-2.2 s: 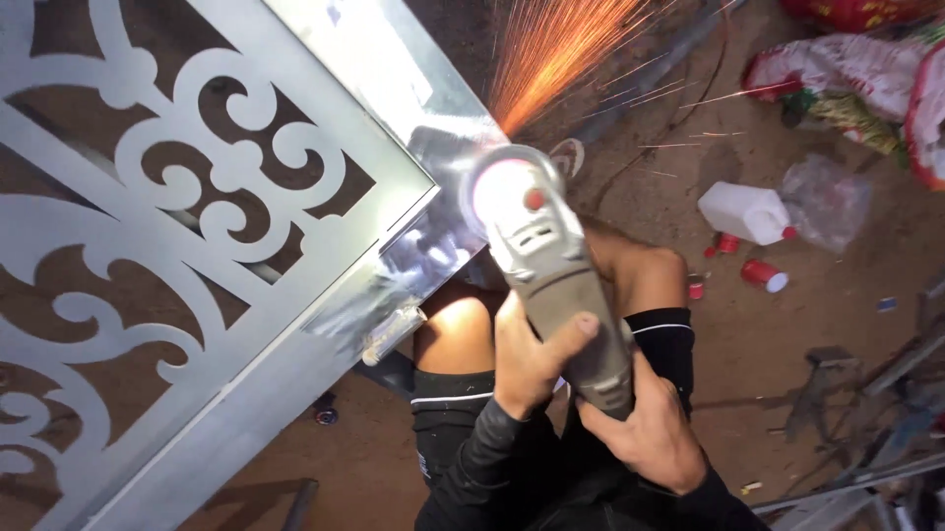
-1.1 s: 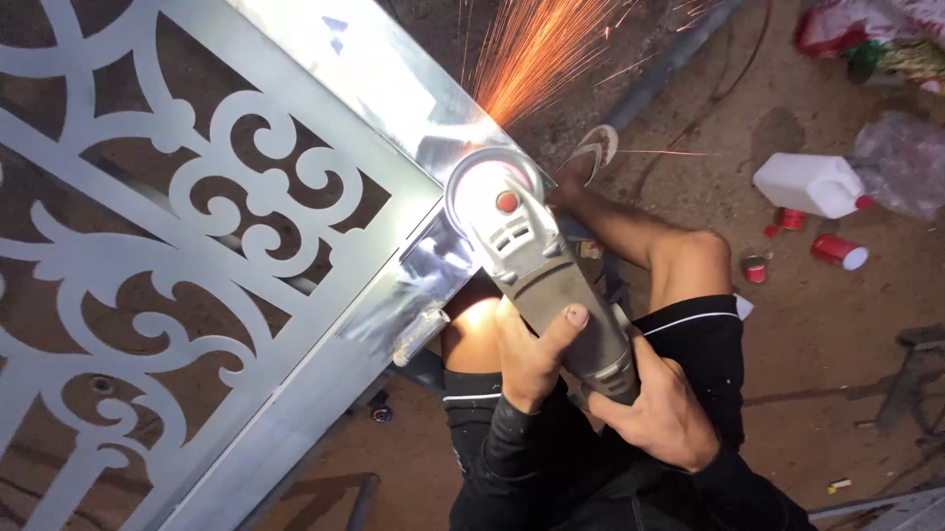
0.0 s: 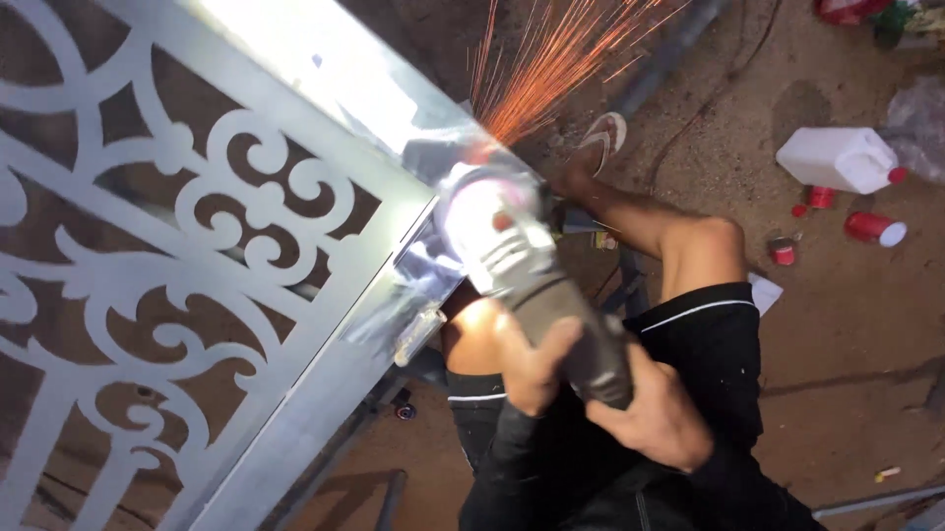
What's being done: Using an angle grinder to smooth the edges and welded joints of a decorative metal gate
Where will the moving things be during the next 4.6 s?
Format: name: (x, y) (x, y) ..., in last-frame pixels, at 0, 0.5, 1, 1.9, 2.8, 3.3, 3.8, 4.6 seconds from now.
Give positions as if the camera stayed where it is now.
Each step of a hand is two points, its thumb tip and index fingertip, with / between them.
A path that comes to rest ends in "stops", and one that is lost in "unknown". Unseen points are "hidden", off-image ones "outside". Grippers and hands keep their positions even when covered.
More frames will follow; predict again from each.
grey angle grinder: (534, 283) (609, 295) (582, 278) (566, 305) (574, 289) (578, 297) (582, 306) (502, 241)
left hand: (576, 318)/(553, 295) (646, 331)/(625, 294) (625, 309)/(603, 291) (609, 330)/(592, 306) (609, 318)/(585, 285) (613, 325)/(592, 291) (615, 330)/(591, 292) (539, 271)/(529, 243)
right hand: (593, 404)/(614, 353) (630, 412)/(661, 347) (631, 395)/(648, 317) (634, 411)/(641, 333) (627, 400)/(635, 324) (632, 404)/(641, 330) (631, 406)/(643, 339) (585, 355)/(590, 282)

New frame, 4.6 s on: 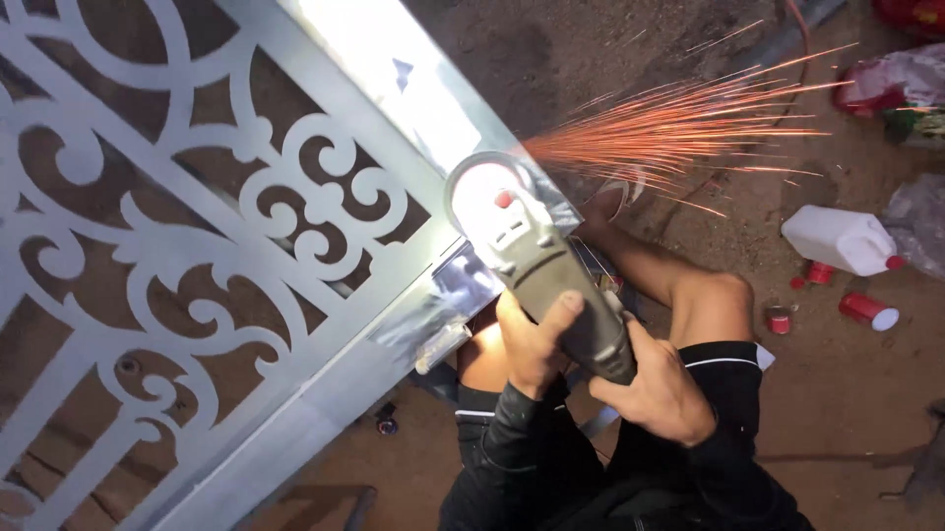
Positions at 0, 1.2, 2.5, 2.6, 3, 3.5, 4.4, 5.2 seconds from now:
grey angle grinder: (537, 265) (573, 313) (560, 270) (598, 299) (577, 287) (565, 278) (537, 265) (606, 312)
left hand: (578, 298)/(566, 271) (609, 344)/(586, 308) (608, 305)/(591, 278) (637, 331)/(615, 293) (625, 320)/(606, 291) (612, 310)/(601, 286) (589, 299)/(578, 275) (649, 344)/(631, 309)
right hand: (600, 386)/(611, 316) (620, 420)/(632, 356) (608, 393)/(625, 353) (626, 412)/(643, 351) (619, 404)/(633, 342) (606, 395)/(624, 338) (592, 389)/(607, 336) (630, 424)/(652, 355)

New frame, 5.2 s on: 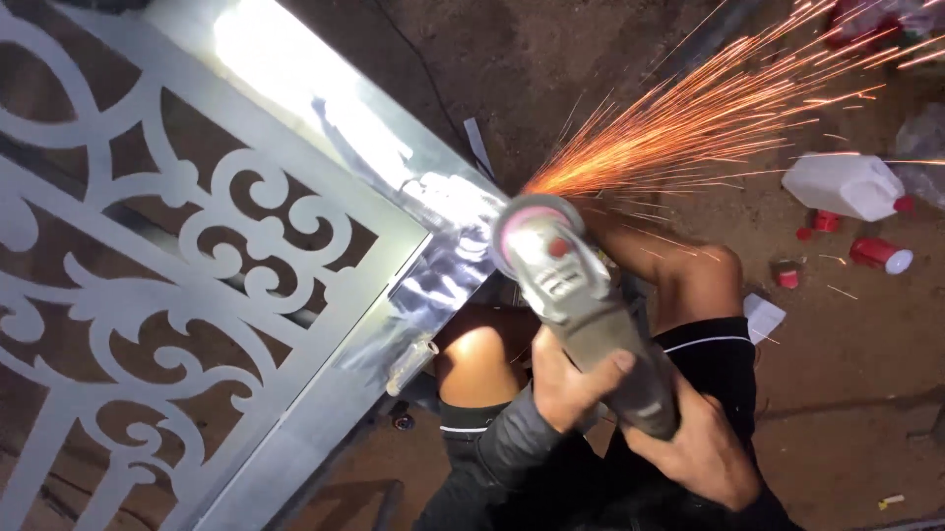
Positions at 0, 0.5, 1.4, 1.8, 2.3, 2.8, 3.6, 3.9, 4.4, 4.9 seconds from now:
grey angle grinder: (586, 316) (631, 352) (564, 330) (567, 324) (565, 333) (562, 332) (556, 323) (603, 302) (605, 301) (597, 286)
left hand: (624, 354)/(608, 313) (660, 393)/(639, 333) (611, 361)/(603, 339) (609, 357)/(598, 334) (609, 364)/(605, 341) (605, 364)/(601, 336) (593, 359)/(582, 330) (627, 350)/(597, 310) (631, 350)/(598, 312) (620, 329)/(588, 295)
right hand: (623, 427)/(642, 351) (653, 458)/(687, 380) (639, 428)/(649, 346) (640, 425)/(654, 340) (643, 426)/(657, 351) (641, 430)/(651, 350) (638, 426)/(648, 362) (656, 419)/(676, 348) (658, 417)/(677, 356) (656, 400)/(678, 354)

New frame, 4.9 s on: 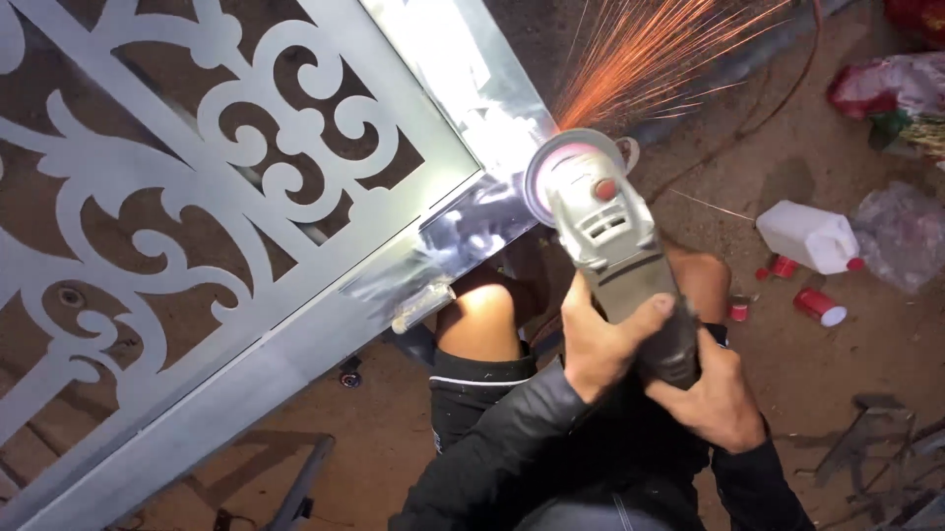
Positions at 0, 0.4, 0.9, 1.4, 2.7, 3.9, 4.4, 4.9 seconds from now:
grey angle grinder: (619, 261) (588, 278) (595, 265) (588, 276) (569, 248) (811, 134) outside (727, 44)
left hand: (658, 300)/(617, 266) (632, 316)/(606, 290) (631, 304)/(594, 273) (619, 316)/(586, 282) (591, 317)/(574, 258) (444, 331)/(440, 332) (448, 321)/(442, 354) (459, 305)/(437, 336)
right hand: (643, 383)/(671, 344) (625, 393)/(647, 335) (628, 388)/(653, 334) (619, 396)/(646, 329) (678, 300)/(682, 217) (846, 247)/(900, 181) outside (929, 95)/outside

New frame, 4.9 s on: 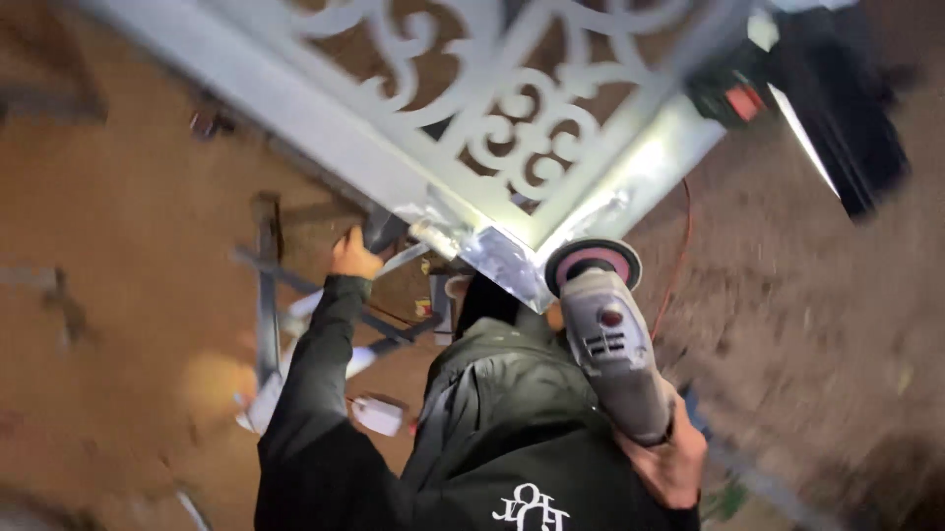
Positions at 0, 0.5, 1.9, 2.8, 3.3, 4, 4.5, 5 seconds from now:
grey angle grinder: (613, 347) (694, 296) (556, 212) (556, 200) (555, 195) (552, 191) stops
left hand: (395, 243)/(359, 232) (543, 342)/(526, 328) (584, 206)/(581, 199) (566, 200)/(575, 191) (565, 194)/(570, 185) (564, 190)/(564, 183) (561, 187)/(565, 180) (570, 184)/(571, 177)
right hand: (614, 427)/(661, 386) (739, 383)/(734, 341) (656, 267)/(635, 195) (660, 245)/(639, 176) (662, 243)/(641, 170) (665, 232)/(638, 161) (655, 228)/(635, 156) (661, 223)/(631, 157)

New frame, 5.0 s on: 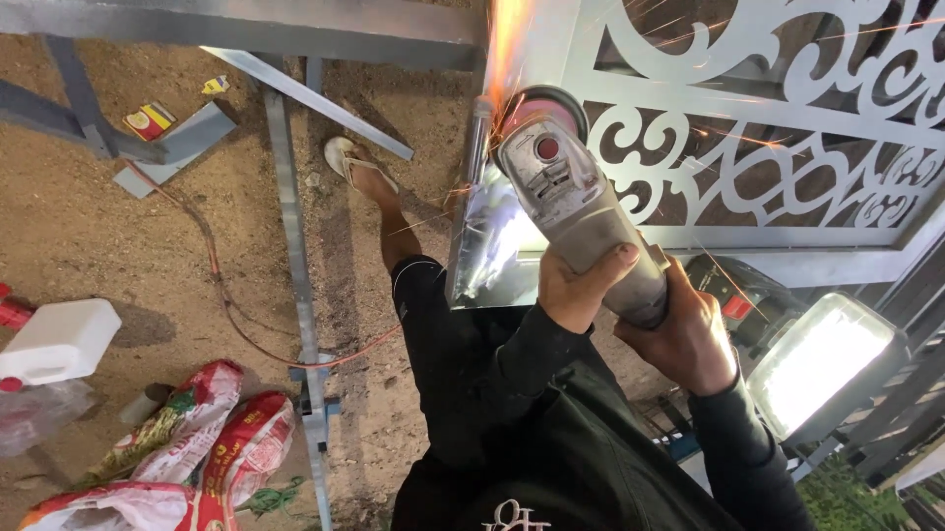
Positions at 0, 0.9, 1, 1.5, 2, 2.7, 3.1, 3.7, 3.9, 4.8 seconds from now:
grey angle grinder: (582, 217) (582, 207) (581, 208) (589, 198) (565, 184) (588, 225) (551, 212) (538, 204) stops
left hand: (645, 251)/(621, 236) (647, 243)/(620, 224) (647, 240)/(620, 223) (651, 235)/(621, 216) (630, 211)/(582, 195) (658, 274)/(586, 234) (615, 271)/(548, 225) (592, 261)/(526, 219) stops
right hand: (621, 330)/(651, 266) (622, 323)/(656, 261) (622, 324)/(654, 262) (620, 319)/(656, 257) (594, 300)/(636, 257) (576, 330)/(618, 298) (530, 325)/(575, 284) (522, 312)/(563, 274) (520, 312)/(566, 275) (497, 298)/(557, 267)

